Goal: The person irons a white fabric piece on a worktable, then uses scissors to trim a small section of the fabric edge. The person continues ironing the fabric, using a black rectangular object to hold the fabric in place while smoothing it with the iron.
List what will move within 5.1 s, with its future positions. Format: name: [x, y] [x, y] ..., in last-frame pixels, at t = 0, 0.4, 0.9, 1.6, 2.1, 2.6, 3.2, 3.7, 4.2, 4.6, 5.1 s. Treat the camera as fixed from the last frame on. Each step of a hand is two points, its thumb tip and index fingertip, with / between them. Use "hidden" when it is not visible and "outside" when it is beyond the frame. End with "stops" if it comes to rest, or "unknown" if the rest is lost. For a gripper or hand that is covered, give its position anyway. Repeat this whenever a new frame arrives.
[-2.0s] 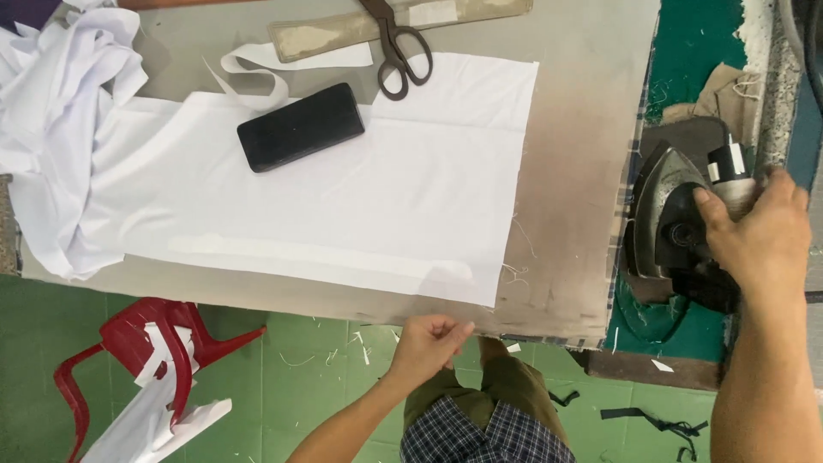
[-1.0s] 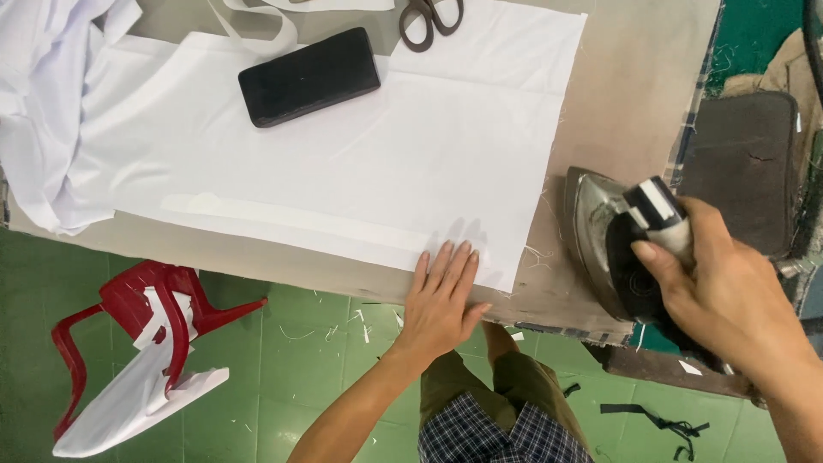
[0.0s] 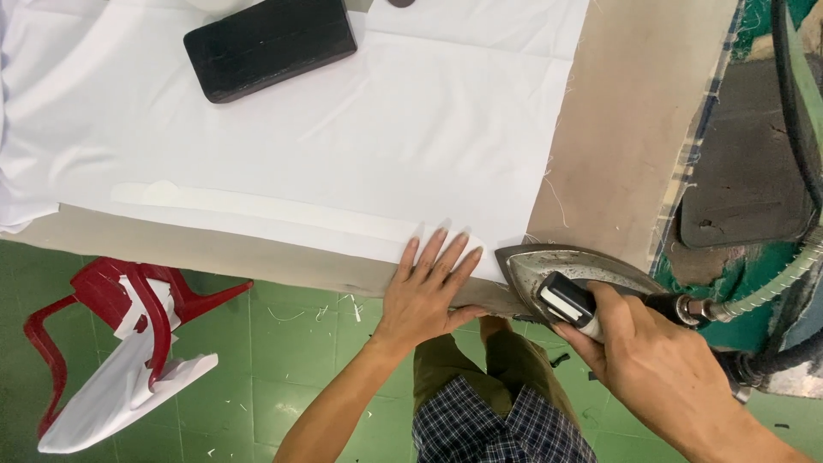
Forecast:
steam iron with hose: [589, 298] [584, 298] [580, 297] [581, 300] [601, 302] [583, 297] [585, 297] [583, 297] [574, 286] [563, 290] [571, 287]
left hand: [492, 311]/[481, 248] [492, 311]/[480, 248] [492, 310]/[479, 248] [484, 310]/[470, 248] [487, 308]/[471, 249] [486, 307]/[471, 249] [471, 297]/[453, 242] [469, 292]/[453, 236] stops
right hand: [564, 341]/[597, 287] [560, 343]/[588, 286] [557, 345]/[578, 289] [549, 339]/[581, 302] [572, 339]/[613, 310] [554, 340]/[584, 290] [550, 336]/[589, 297] [549, 339]/[582, 287] [532, 322]/[566, 282] [527, 319]/[568, 298] [530, 316]/[568, 298]

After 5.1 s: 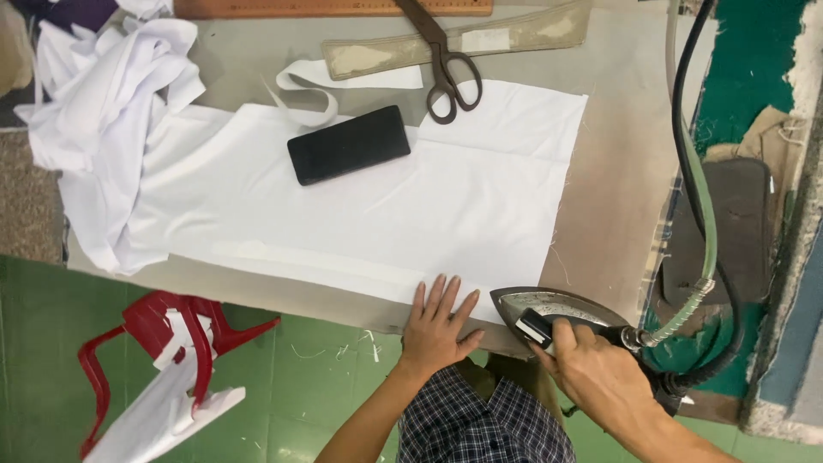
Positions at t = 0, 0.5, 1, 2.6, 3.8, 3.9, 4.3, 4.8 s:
steam iron with hose: [571, 333] [661, 342] [608, 329] [490, 295] [490, 295] [490, 295] [490, 295] [497, 296]
black rectangular block: [348, 145] [348, 145] [348, 145] [352, 146] [311, 244] [311, 246] [309, 247] [319, 248]
left hand: [486, 331]/[478, 291] [480, 333]/[459, 301] [486, 334]/[467, 298] [392, 176]/[353, 136] [334, 254]/[302, 234] [334, 255]/[302, 235] [335, 257]/[298, 232] [340, 259]/[311, 233]
right hand: [537, 356]/[567, 342] [637, 370]/[668, 347] [583, 359]/[602, 318] [591, 425]/[600, 400] [520, 359]/[506, 317] [542, 358]/[517, 326] [555, 350]/[509, 320] [457, 324]/[471, 285]

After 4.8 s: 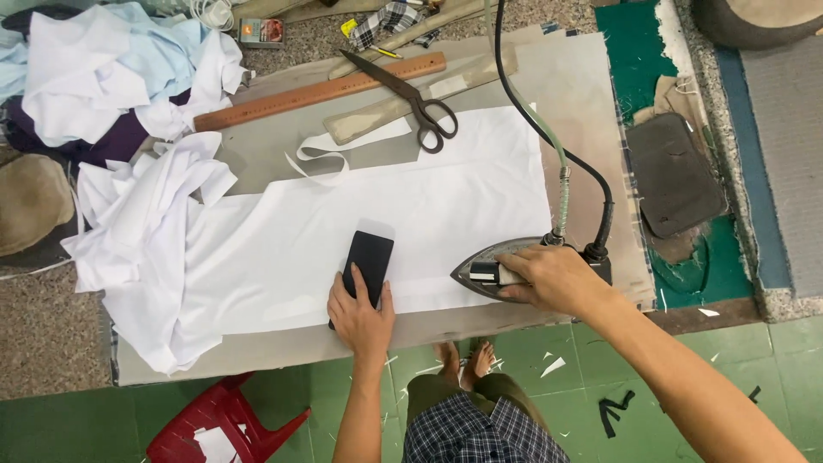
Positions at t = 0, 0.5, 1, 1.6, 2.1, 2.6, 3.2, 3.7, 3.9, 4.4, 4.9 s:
black rectangular block: [363, 280] [363, 278] [367, 271] [364, 273] [373, 266] [408, 271] [431, 264] stops
left hand: [384, 282]/[355, 266] [387, 281]/[356, 264] [391, 272]/[360, 257] [388, 279]/[365, 255] [394, 281]/[383, 246] [417, 295]/[425, 253] [435, 291]/[454, 260] stops
right hand: [505, 295]/[503, 262] [496, 286]/[492, 260] [495, 284]/[488, 258] [493, 287]/[508, 267] [494, 285]/[508, 267] [499, 246]/[522, 243] [519, 237]/[536, 257] [520, 236]/[537, 257] [522, 234]/[538, 256] [521, 238]/[541, 251] [516, 238]/[541, 249]

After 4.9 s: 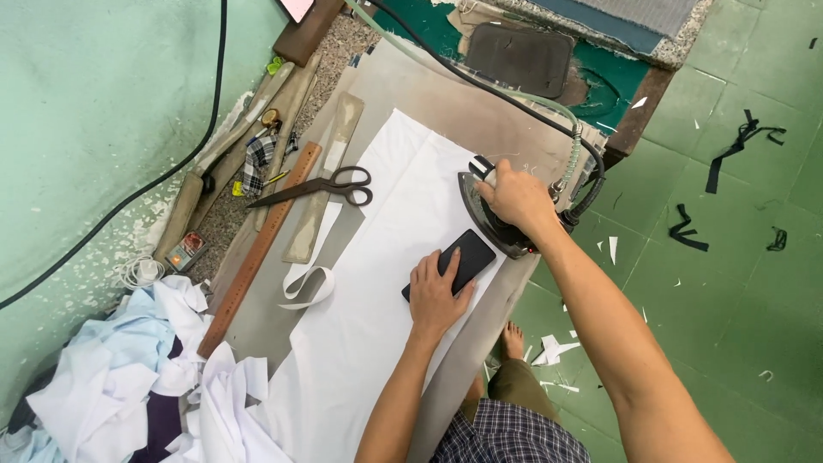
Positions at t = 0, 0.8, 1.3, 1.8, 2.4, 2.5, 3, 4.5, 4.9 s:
steam iron with hose: [503, 212] [503, 211] [505, 206] [516, 196] [484, 223] [486, 223] [501, 197] stops
black rectangular block: [449, 270] [449, 270] [448, 270] [442, 284] [413, 334] [413, 334] [441, 299] [413, 324] [413, 325]
left hand: [473, 281]/[458, 252] [474, 282]/[458, 252] [474, 283]/[459, 251] [462, 294]/[450, 259] [434, 348]/[405, 307] [435, 347]/[407, 307] [461, 311]/[438, 275] [437, 339]/[410, 300] [435, 339]/[409, 299]
right hand: [479, 189]/[502, 178] [477, 185]/[503, 183] [477, 185]/[500, 183] [496, 218]/[502, 199] [489, 255]/[471, 245] [491, 255]/[472, 243] [507, 229]/[500, 211] stops

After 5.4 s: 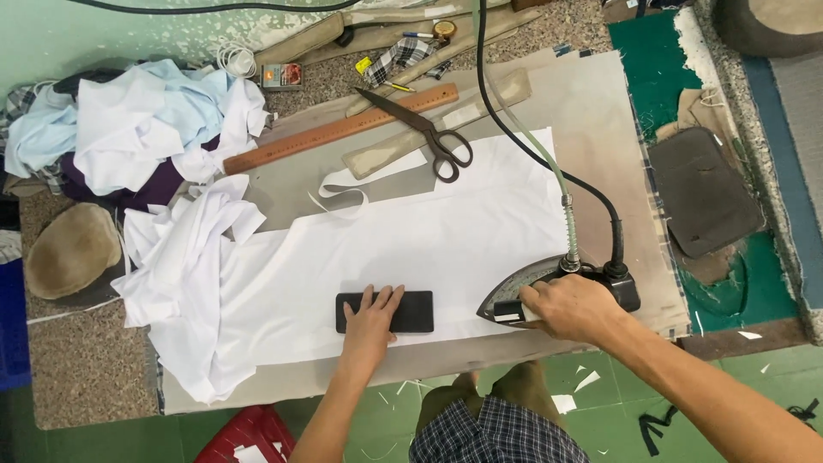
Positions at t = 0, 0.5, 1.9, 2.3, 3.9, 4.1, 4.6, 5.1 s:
steam iron with hose: [553, 297] [554, 297] [554, 296] [580, 297] [635, 181] [486, 249] [403, 308] [398, 309]
black rectangular block: [385, 313] [384, 312] [409, 311] [433, 307] [560, 300] stops
left hand: [390, 339]/[401, 289] [390, 340]/[401, 289] [418, 337]/[426, 290] [441, 333]/[451, 287] [347, 415]/[345, 413] [310, 392]/[312, 415] [312, 374]/[295, 365] [313, 354]/[317, 347]
right hand: [532, 326]/[538, 305] [536, 325]/[540, 305] [528, 324]/[543, 306] [550, 321]/[564, 306] [621, 181]/[623, 169] [473, 260]/[499, 237] [389, 332]/[395, 308] [383, 334]/[389, 309]

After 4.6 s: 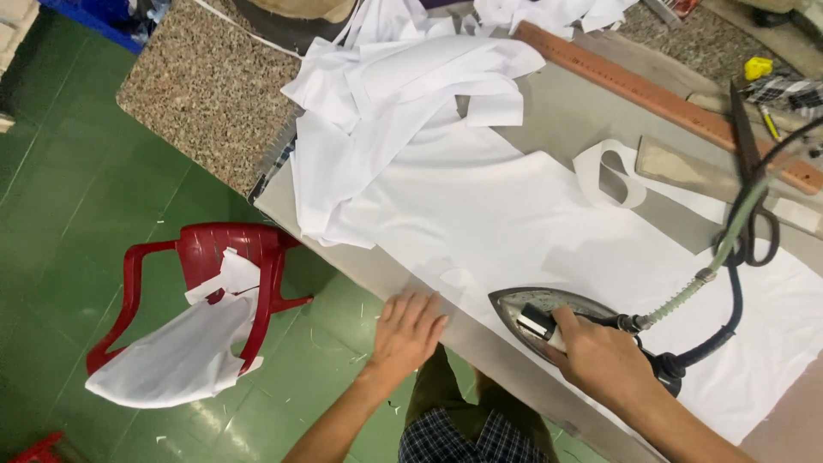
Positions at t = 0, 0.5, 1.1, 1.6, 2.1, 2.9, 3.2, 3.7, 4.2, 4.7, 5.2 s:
steam iron with hose: [572, 334] [572, 334] [593, 348] [593, 348] [574, 338] [595, 355] [559, 326] stops
small white fabric patch: [457, 278] [454, 277] [491, 299] [455, 278] [441, 269] stops
left hand: [449, 317]/[436, 293] [434, 284]/[447, 284] [492, 305]/[502, 316] [445, 281]/[450, 291] [423, 313]/[414, 304] [433, 310]/[421, 307] [449, 311]/[434, 276] [461, 322]/[438, 282] [460, 314]/[442, 271] [456, 309]/[441, 270] [456, 307]/[441, 269]
right hand: [543, 345]/[564, 328] [539, 343]/[562, 326] [513, 317]/[504, 315] [505, 316]/[510, 295] [549, 352]/[560, 310] [572, 365]/[587, 334] [533, 339]/[549, 305] [535, 344]/[551, 304] stops

